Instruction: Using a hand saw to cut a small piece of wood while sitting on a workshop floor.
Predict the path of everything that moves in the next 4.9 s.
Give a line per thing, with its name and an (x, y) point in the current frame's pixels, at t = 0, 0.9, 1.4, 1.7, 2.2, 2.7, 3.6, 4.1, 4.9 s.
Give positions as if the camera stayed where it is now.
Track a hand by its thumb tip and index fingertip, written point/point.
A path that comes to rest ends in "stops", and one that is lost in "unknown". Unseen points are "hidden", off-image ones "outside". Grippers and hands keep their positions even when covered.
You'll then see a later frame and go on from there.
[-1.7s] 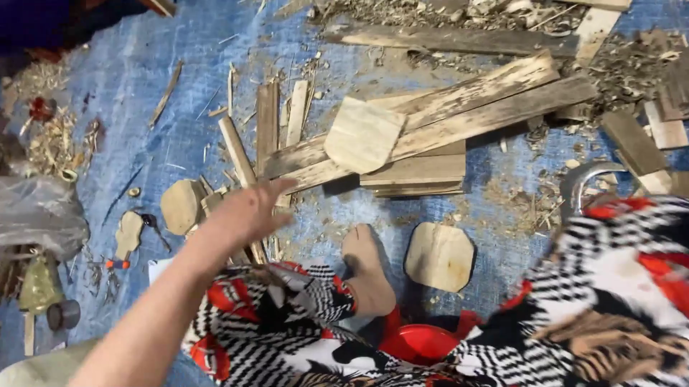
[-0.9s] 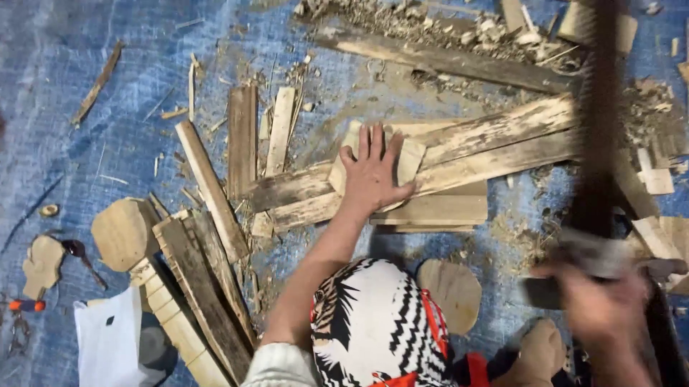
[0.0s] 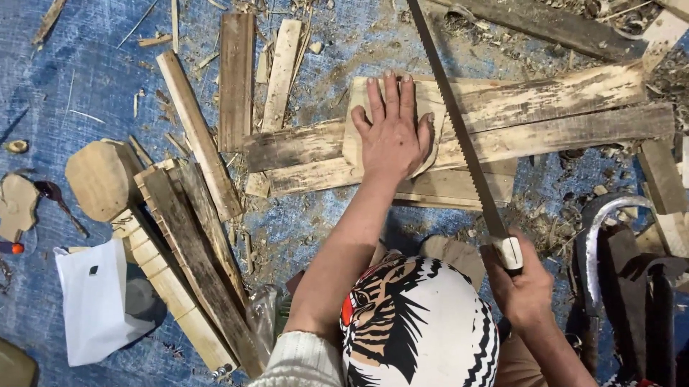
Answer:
long hand saw: (463, 138) (462, 143) (459, 132) (451, 114) (451, 109) (471, 121) (464, 130) (463, 127) (457, 108)
right hand: (489, 255)/(500, 234) (492, 264)/(503, 241) (484, 239)/(504, 223) (485, 226)/(498, 209) (483, 221)/(493, 200) (490, 243)/(510, 223) (489, 243)/(503, 226) (486, 233)/(503, 213) (482, 216)/(490, 203)

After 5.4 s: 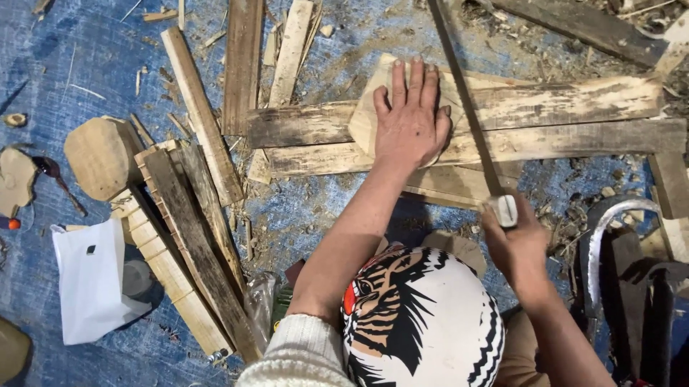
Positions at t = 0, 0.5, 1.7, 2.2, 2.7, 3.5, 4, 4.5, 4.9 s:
small pale rounded wood piece: (407, 111) (410, 114) (435, 104) (428, 113) (422, 113) stops
long hand saw: (464, 95) (464, 97) (633, 125) (572, 147) (550, 151) (548, 149) (535, 152) (532, 154) (529, 153)
left hand: (444, 112)/(429, 71) (447, 113)/(429, 69) (415, 149)/(380, 119) (398, 160)/(396, 176) (401, 166)/(395, 169) (406, 154)/(397, 172) (403, 156)/(391, 175) (403, 163)/(398, 173) (406, 165)/(402, 174)
right hand: (487, 216)/(497, 197) (486, 214)/(496, 194) (600, 267)/(605, 253) (558, 275)/(560, 263) (544, 272)/(545, 261) (538, 272)/(545, 257) (534, 272)/(537, 260) stops

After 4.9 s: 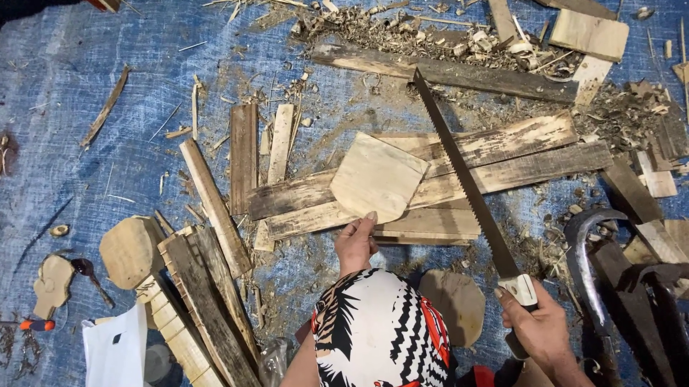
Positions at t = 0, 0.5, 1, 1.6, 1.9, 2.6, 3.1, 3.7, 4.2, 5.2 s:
long hand saw: (472, 192) (478, 192) (476, 189) (422, 173) (417, 175) (421, 175) (414, 166) (428, 175) (426, 182) (415, 164)
left hand: (371, 217)/(371, 225) (354, 222)/(354, 224) (327, 187)/(326, 172) (386, 165)/(373, 142) (387, 167)/(368, 145) unknown
right hand: (504, 299)/(505, 286) (506, 299)/(508, 286) (507, 303)/(508, 279) (466, 285)/(471, 259) (459, 284)/(465, 259) (459, 281)/(465, 252) (451, 264)/(460, 237) (463, 281)/(480, 248) (470, 288)/(479, 260) (458, 265)/(460, 242)

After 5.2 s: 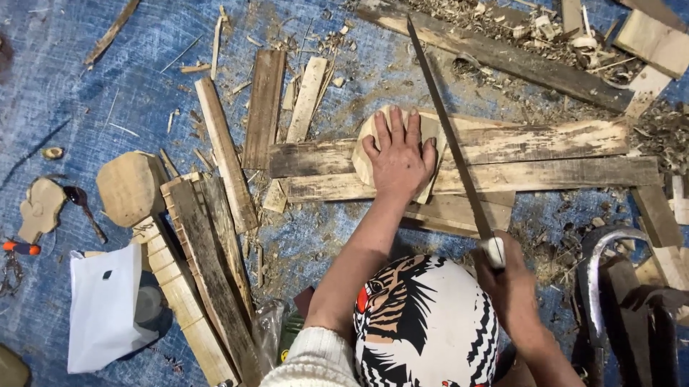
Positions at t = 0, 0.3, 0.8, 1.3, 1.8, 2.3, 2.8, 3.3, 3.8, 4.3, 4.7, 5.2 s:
long hand saw: (455, 148) (457, 150) (455, 147) (452, 133) (454, 138) (452, 136) (448, 121) (452, 133) (455, 139) (450, 131) (450, 127) (457, 144)
left hand: (430, 144)/(410, 115) (430, 143)/(412, 114) (431, 144)/(412, 115) (432, 144)/(413, 114) (435, 143)/(422, 115) (434, 143)/(421, 117) (435, 142)/(423, 117) (434, 137)/(422, 115) (431, 140)/(420, 118) (435, 143)/(424, 119) (433, 139)/(422, 116) (434, 140)/(421, 114)
right hand: (480, 258)/(488, 236) (477, 249)/(486, 234) (475, 255)/(483, 235) (480, 251)/(485, 245) (476, 239)/(486, 226) (471, 236)/(490, 228) (464, 224)/(481, 214) (471, 234)/(488, 221) (475, 240)/(490, 222) (469, 234)/(486, 219) (469, 233)/(486, 216) (471, 242)/(486, 218)

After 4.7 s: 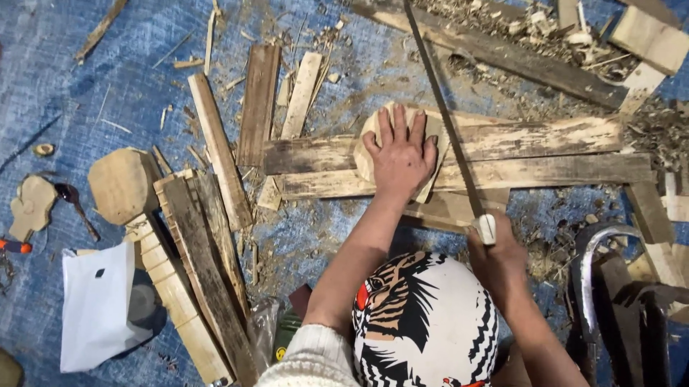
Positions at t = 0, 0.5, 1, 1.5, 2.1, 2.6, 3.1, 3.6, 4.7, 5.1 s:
small pale rounded wood piece: (403, 152) (403, 153) (404, 150) (405, 152) (407, 151) (408, 147) (408, 146) (411, 148) (412, 155) (381, 140)
long hand saw: (448, 124) (456, 140) (453, 136) (450, 121) (460, 138) (458, 126) (459, 133) (460, 138) (465, 143) (444, 145)
left hand: (432, 136)/(421, 113) (432, 136)/(419, 110) (434, 142)/(420, 114) (436, 137)/(425, 111) (435, 133)/(425, 110) (437, 140)/(425, 112) (439, 134)/(430, 110) (447, 140)/(435, 111) (447, 144)/(431, 114) (416, 136)/(405, 110)
right hand: (467, 230)/(484, 213) (469, 239)/(484, 215) (474, 240)/(484, 226) (468, 229)/(487, 210) (470, 236)/(492, 219) (473, 235)/(484, 220) (469, 237)/(489, 220) (459, 231)/(484, 213) (470, 246)/(494, 218) (450, 229)/(462, 205)

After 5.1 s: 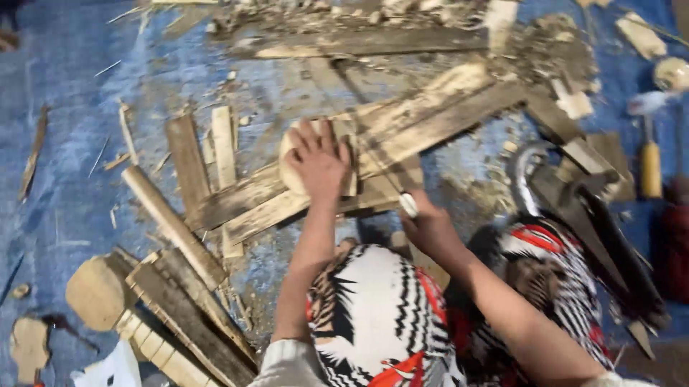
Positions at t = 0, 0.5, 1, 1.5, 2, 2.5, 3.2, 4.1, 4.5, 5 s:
small pale rounded wood piece: (319, 157) (340, 160) (341, 156) (340, 156) stops
long hand saw: (374, 145) (399, 159) (393, 146) (387, 140) (383, 136) (386, 142) (376, 134) (382, 140) (377, 134) (377, 135)
left hand: (348, 144)/(332, 124) (360, 145)/(343, 122) (367, 145)/(344, 124) (368, 147)/(346, 126) (366, 147)/(344, 126) (365, 141)/(344, 123) stops
right hand: (403, 218)/(407, 194) (420, 241)/(427, 217) (443, 248)/(444, 222) (434, 238)/(434, 214) (431, 229)/(434, 205) (428, 224)/(437, 202) (415, 216)/(425, 194) (429, 226)/(431, 205) (423, 221)/(427, 205) (419, 214)/(424, 192)

